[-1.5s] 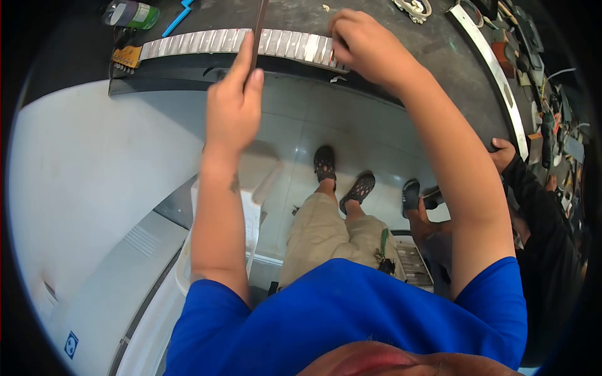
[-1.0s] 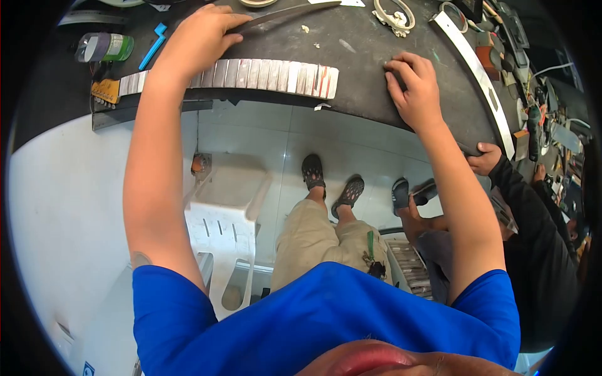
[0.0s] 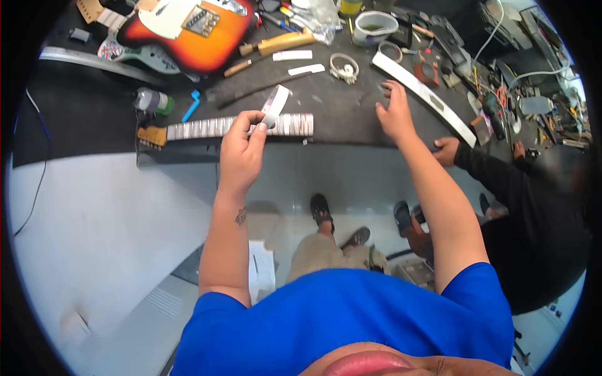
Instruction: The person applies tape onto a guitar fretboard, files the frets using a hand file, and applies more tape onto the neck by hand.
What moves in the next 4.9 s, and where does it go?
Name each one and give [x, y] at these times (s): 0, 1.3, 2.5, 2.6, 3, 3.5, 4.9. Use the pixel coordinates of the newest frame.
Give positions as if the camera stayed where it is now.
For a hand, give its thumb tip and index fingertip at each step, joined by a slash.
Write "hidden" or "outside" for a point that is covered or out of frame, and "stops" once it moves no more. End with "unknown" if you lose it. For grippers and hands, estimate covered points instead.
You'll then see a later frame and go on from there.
long hand file with wooden handle: [260, 89] [260, 89] [260, 89] [279, 81] [277, 82] [271, 86] [271, 86]
wide masking tape roll: [274, 106] [401, 169] [397, 121] stops
left hand: [264, 124]/[267, 119] [320, 255]/[320, 247] [291, 87]/[292, 83] [270, 76]/[269, 73] [255, 90]/[255, 87] [262, 118]/[278, 110] [258, 192]/[257, 184]
right hand: [378, 99]/[380, 96] [407, 182]/[410, 177] [364, 279]/[364, 281] [380, 267]/[382, 270] [407, 223]/[410, 223] [402, 220]/[405, 218] [417, 189]/[421, 187]

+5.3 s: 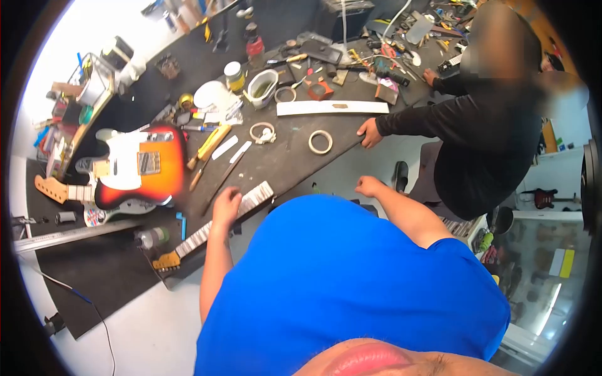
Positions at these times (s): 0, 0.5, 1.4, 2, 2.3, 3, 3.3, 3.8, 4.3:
wide masking tape roll: [320, 142] [320, 142] [320, 142] [320, 142] [320, 142] [311, 138] [308, 131] stops
narrow masking tape roll: [285, 95] [285, 95] [284, 95] [283, 123] [273, 162] [258, 167] [254, 159] [266, 120] [261, 125]
left hand: [240, 197]/[237, 190] [242, 214]/[241, 198] [264, 196]/[254, 187] [261, 211]/[250, 201] [269, 169]/[271, 159] [260, 175]/[260, 169] [256, 169]/[256, 163] [261, 136]/[264, 128] [262, 135]/[262, 126]
right hand: [355, 189]/[358, 185] [336, 174]/[339, 169] [294, 101]/[288, 100] [293, 125]/[288, 121] [284, 159]/[279, 154] [320, 150]/[315, 145] [294, 146]/[291, 137] [282, 108]/[277, 94] [294, 105]/[293, 95]

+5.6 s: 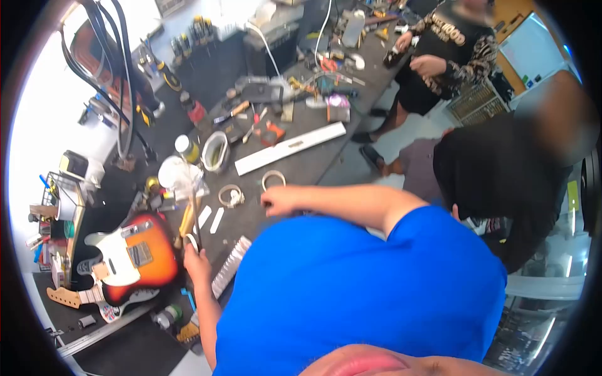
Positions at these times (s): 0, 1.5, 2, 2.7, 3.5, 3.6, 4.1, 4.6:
long hand file with wooden handle: [196, 222] hidden hidden hidden hidden hidden [348, 104] [230, 217]
narrow masking tape roll: [192, 243] [200, 192] [191, 197] [205, 200] [199, 215] [198, 213] [195, 215] [193, 226]
left hand: [201, 251]/[195, 245] [197, 211]/[198, 200] [201, 218]/[194, 205] [214, 220]/[211, 209] [194, 235]/[194, 226] [194, 234]/[195, 225] [189, 235]/[190, 224] [187, 245]/[186, 236]
right hand: [268, 217]/[264, 206] [276, 132]/[275, 123] [197, 211]/[193, 201] [210, 204]/[210, 200] [386, 97]/[365, 105] [392, 98]/[373, 110] [353, 95]/[342, 101] [244, 211]/[245, 201]

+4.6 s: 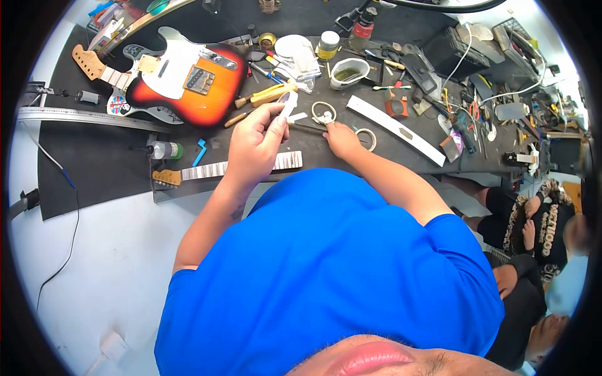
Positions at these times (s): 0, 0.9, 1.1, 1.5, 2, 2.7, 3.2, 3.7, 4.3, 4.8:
narrow masking tape roll: [287, 106] [301, 98] [297, 87] [287, 86] [275, 84] [249, 115] [237, 130] stops
short strip of masking tape: hidden hidden hidden [305, 101] hidden hidden [302, 154] [292, 156] stops
left hand: [284, 119]/[290, 111] [299, 107]/[306, 96] [291, 97]/[291, 91] [287, 99]/[289, 92] [281, 105]/[287, 90] [256, 129]/[267, 127] [289, 143]/[296, 144] [290, 149]/[291, 149] stops
right hand: [324, 136]/[332, 129] [314, 91]/[320, 87] [316, 91]/[322, 88] [322, 109]/[324, 106] [288, 101]/[291, 85] [256, 133]/[255, 126] [317, 141]/[300, 143] [305, 170]/[306, 159] [295, 171]/[294, 167] [296, 172]/[295, 169]

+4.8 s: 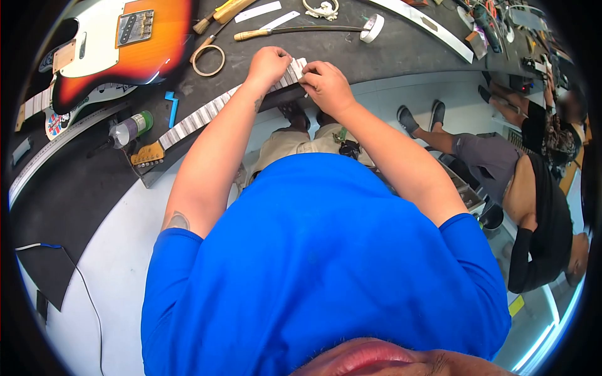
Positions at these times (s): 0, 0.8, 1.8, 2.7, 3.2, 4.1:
left hand: [289, 59]/[288, 59] [288, 59]/[287, 59] [293, 78]/[276, 61] [292, 63]/[279, 66] [294, 75]/[279, 67] [277, 22]/[274, 19]
right hand: [305, 86]/[304, 82] [307, 88]/[304, 83] [313, 82]/[318, 61] [313, 89]/[309, 65] stops

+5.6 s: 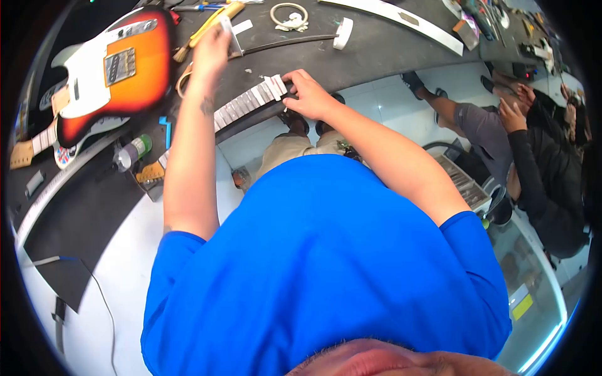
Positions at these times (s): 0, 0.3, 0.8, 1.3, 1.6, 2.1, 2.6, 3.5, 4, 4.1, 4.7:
small flat steel blade: [231, 36] [262, 93] [263, 93] [263, 88] [263, 87] [268, 93] [272, 104] [250, 56] stops
left hand: [230, 33]/[230, 30] [259, 93]/[256, 88] [260, 96]/[258, 87] [259, 94]/[259, 87] [260, 95]/[259, 87] [266, 105]/[264, 96] [274, 114]/[269, 104] [270, 96]/[262, 81] stops
right hand: [286, 100]/[285, 80] [287, 102]/[284, 80] [288, 102]/[284, 80] [288, 103]/[284, 79] [288, 103]/[284, 80] [287, 103]/[284, 79] [290, 102]/[284, 79] [290, 91]/[286, 78] [286, 97]/[279, 85] [288, 99]/[280, 88] [285, 103]/[281, 99]

